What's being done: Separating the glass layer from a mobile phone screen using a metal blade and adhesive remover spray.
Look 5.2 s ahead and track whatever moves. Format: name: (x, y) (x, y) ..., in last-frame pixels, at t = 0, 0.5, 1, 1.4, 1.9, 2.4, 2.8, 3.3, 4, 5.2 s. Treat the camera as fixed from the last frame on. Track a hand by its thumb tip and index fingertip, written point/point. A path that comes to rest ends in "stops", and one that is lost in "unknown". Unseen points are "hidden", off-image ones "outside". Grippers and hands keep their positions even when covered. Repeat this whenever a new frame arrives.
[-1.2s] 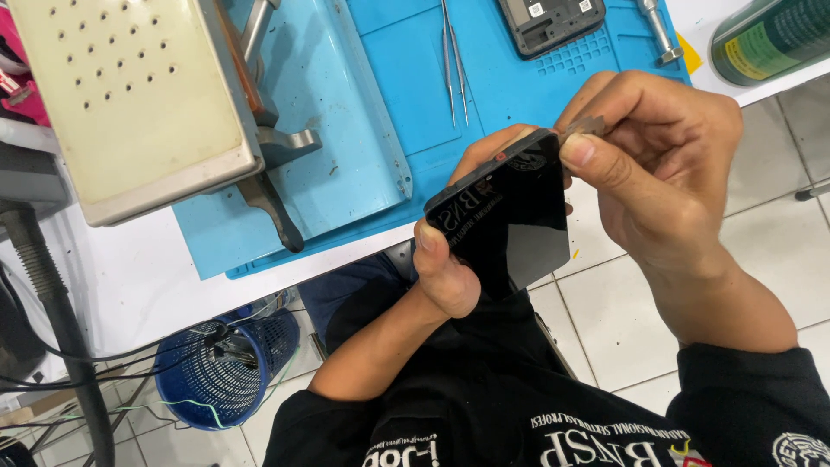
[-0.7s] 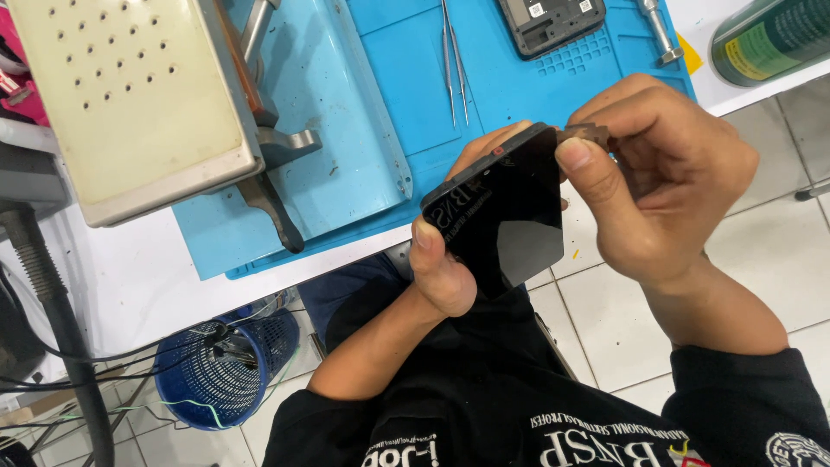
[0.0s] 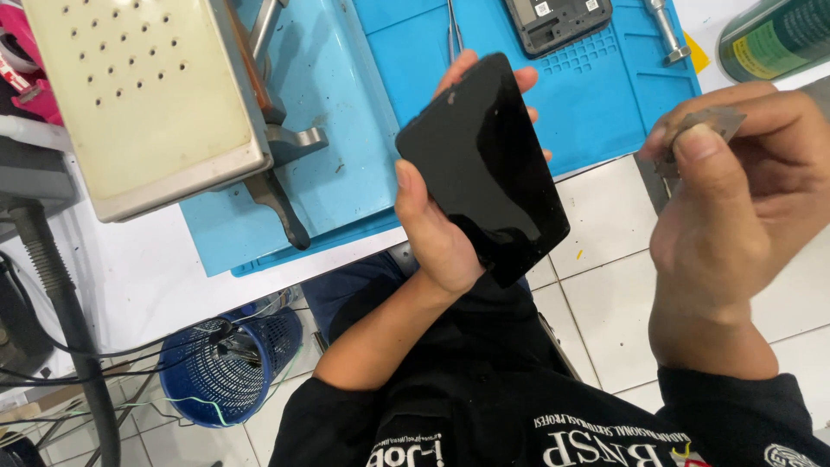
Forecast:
black smartphone with cracked screen: (485, 169) (522, 145) (589, 139) (550, 188) (491, 96) (463, 101) (460, 107) (460, 107) (461, 108) (476, 101)
metal razor blade: (700, 136) (636, 199) (690, 85) (593, 128) (655, 94) (576, 113) (561, 118) (551, 124) (549, 127) (565, 130)
left hand: (401, 162)/(473, 59) (475, 236)/(410, 112) (458, 238)/(451, 114) (487, 95)/(619, 132) (398, 53)/(515, 17) (372, 89)/(470, 34) (377, 84)/(461, 38) (378, 85)/(475, 43) (377, 93)/(489, 51) (390, 66)/(497, 37)
right hand: (684, 139)/(696, 144) (640, 197)/(633, 203) (676, 83)/(677, 87) (575, 132)/(588, 140) (639, 101)/(652, 90) (570, 122)/(579, 116) (564, 125)/(572, 121) (558, 129)/(562, 134) (557, 124)/(558, 134) (663, 91)/(703, 64)

